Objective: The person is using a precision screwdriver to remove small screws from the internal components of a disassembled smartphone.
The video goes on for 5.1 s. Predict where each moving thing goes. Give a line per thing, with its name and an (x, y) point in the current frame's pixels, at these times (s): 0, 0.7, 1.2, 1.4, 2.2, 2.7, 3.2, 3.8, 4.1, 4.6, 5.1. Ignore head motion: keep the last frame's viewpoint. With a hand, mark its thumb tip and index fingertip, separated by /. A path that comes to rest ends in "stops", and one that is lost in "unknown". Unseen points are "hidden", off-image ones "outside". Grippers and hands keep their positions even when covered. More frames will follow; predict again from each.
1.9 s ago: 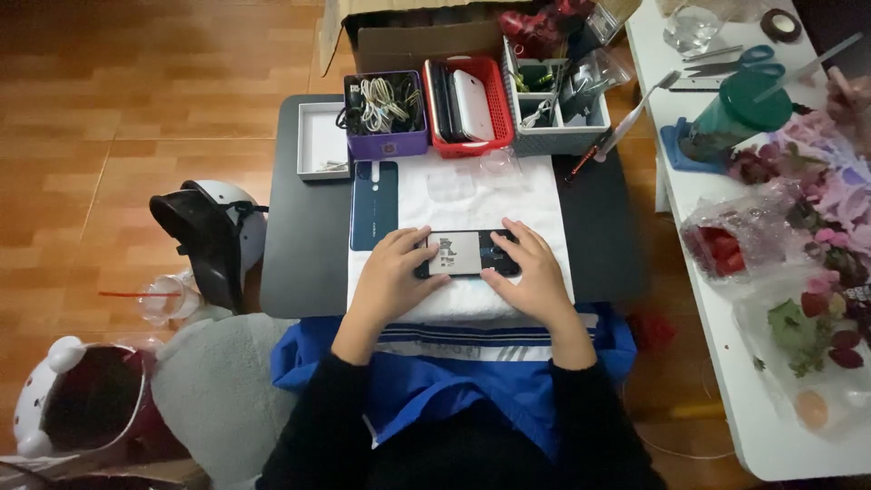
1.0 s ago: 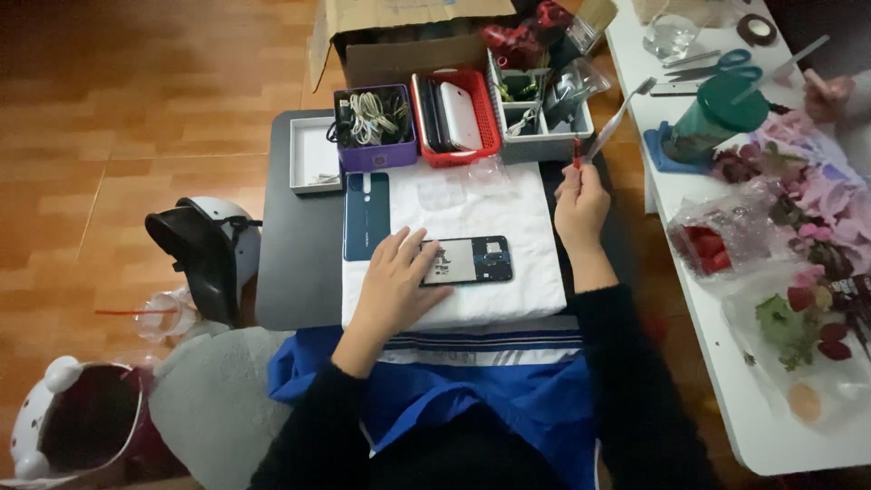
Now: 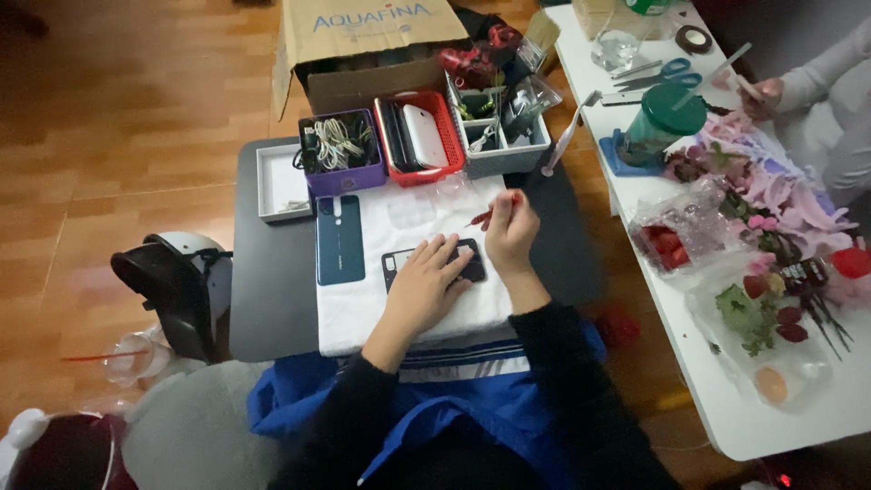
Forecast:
right hand: (505, 194)/(494, 207) (511, 195)/(498, 210) (500, 197)/(494, 209) (500, 198)/(494, 209) (458, 212)/(464, 200) (470, 205)/(476, 181) (481, 203)/(478, 185) (478, 204)/(472, 192) (469, 209)/(476, 195) stops

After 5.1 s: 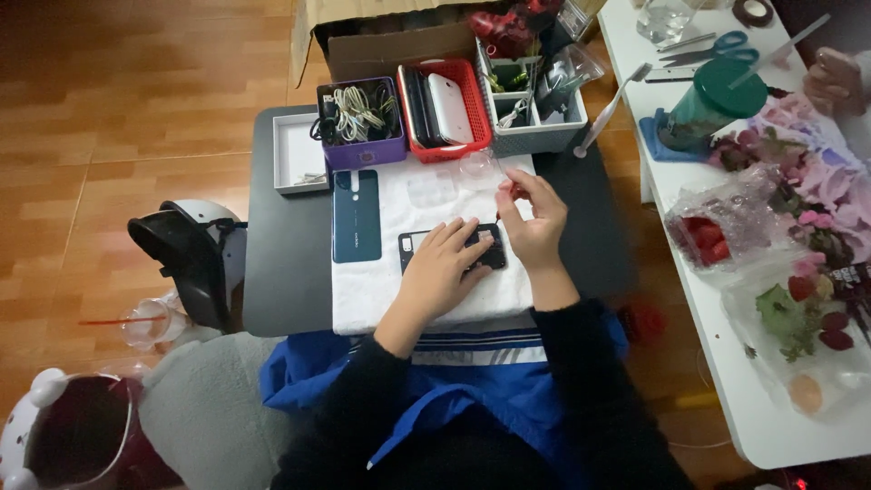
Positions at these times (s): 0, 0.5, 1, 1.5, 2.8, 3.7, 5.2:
right hand: (498, 189)/(505, 172) (515, 185)/(510, 173) (501, 189)/(501, 177) (499, 188)/(499, 175) (498, 191)/(510, 172) (502, 190)/(515, 169) (510, 187)/(517, 170)

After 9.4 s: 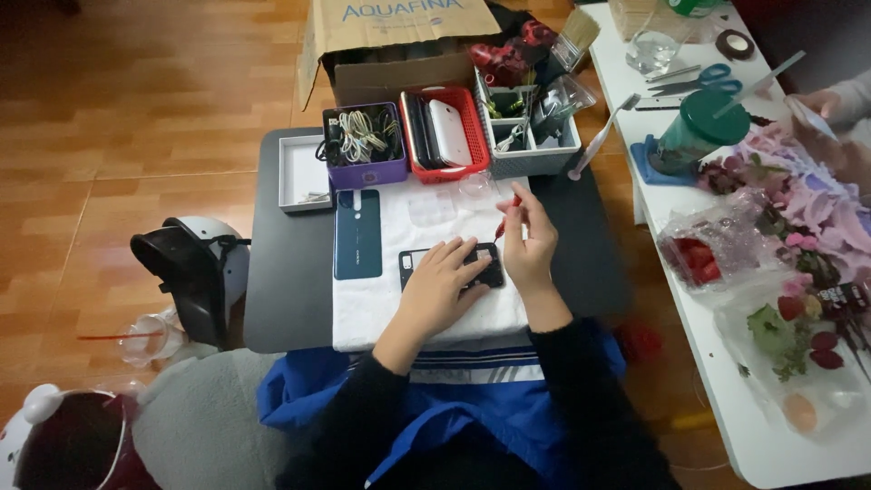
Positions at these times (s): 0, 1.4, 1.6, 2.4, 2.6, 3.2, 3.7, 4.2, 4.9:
red precision screwdriver: (506, 218) (521, 219) (518, 219) (487, 238) (492, 235) (493, 234) (492, 232) (492, 231) (502, 228)
left hand: (487, 290)/(489, 260) (485, 290)/(489, 261) (487, 287)/(488, 257) (464, 261)/(464, 257) (442, 242)/(443, 241) (314, 194)/(320, 192) (313, 199)/(312, 192) (295, 196)/(310, 189) (301, 189)/(307, 165)
right hand: (511, 206)/(512, 187) (541, 204)/(539, 184) (541, 204)/(540, 185) (499, 210)/(504, 202) (506, 206)/(511, 201) (506, 206)/(511, 201) (506, 205)/(510, 200) (507, 204)/(511, 200) (518, 202)/(521, 199)

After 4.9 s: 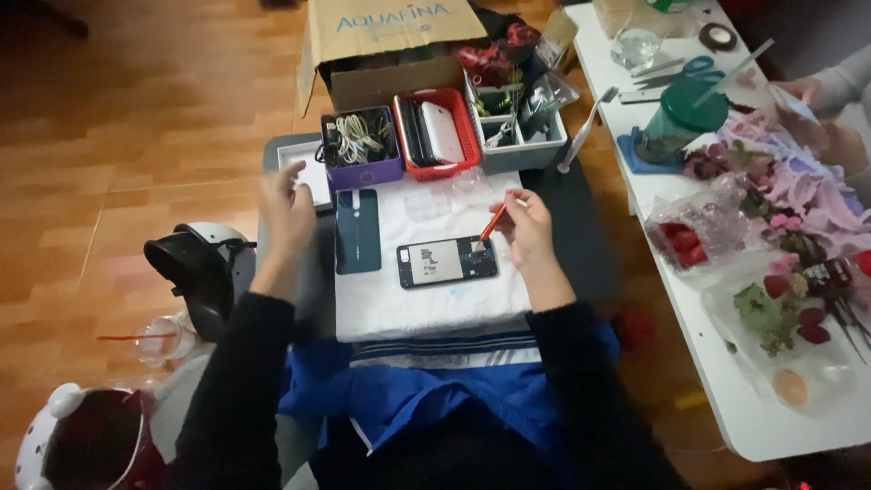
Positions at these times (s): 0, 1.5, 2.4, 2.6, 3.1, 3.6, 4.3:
red precision screwdriver: (494, 220) (511, 216) stops
left hand: (301, 189)/(305, 166) (483, 236)/(483, 227) (481, 236)/(487, 234) (473, 228)/(481, 226) (479, 232)/(484, 230) (480, 230)/(481, 229) (467, 213)/(469, 217)
right hand: (508, 195)/(512, 192) (525, 190)/(523, 189) (525, 191)/(523, 190) (526, 190)/(524, 189) (525, 191)/(523, 190) (525, 190)/(523, 189) (539, 192)/(544, 188)

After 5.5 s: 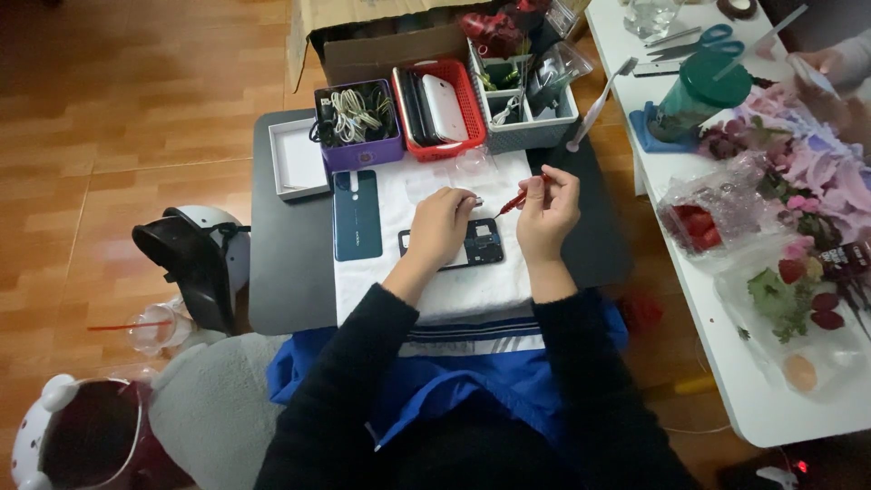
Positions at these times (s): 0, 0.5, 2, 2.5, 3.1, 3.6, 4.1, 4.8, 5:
red precision screwdriver: (519, 199) (512, 201) (504, 202) (505, 202) (507, 200) (505, 202) (504, 204) (528, 194) (540, 196)
small metal piece with tiny screws: (478, 201) (479, 201) (478, 201) (479, 200) (477, 202) (478, 202) (478, 201) (480, 203) (490, 214)
left hand: (472, 198)/(473, 200) (473, 197)/(474, 198) (474, 198)/(477, 198) (473, 198)/(475, 197) (473, 198)/(475, 196) (473, 199)/(476, 197) (473, 199)/(476, 198) (474, 202)/(477, 199) (486, 215)/(492, 209)
right hand: (537, 176)/(543, 170) (523, 174)/(531, 171) (493, 188)/(500, 180) (502, 182)/(509, 177) (518, 183)/(513, 171) (517, 188)/(514, 177) (513, 190)/(512, 176) (549, 186)/(558, 167) (564, 190)/(575, 174)

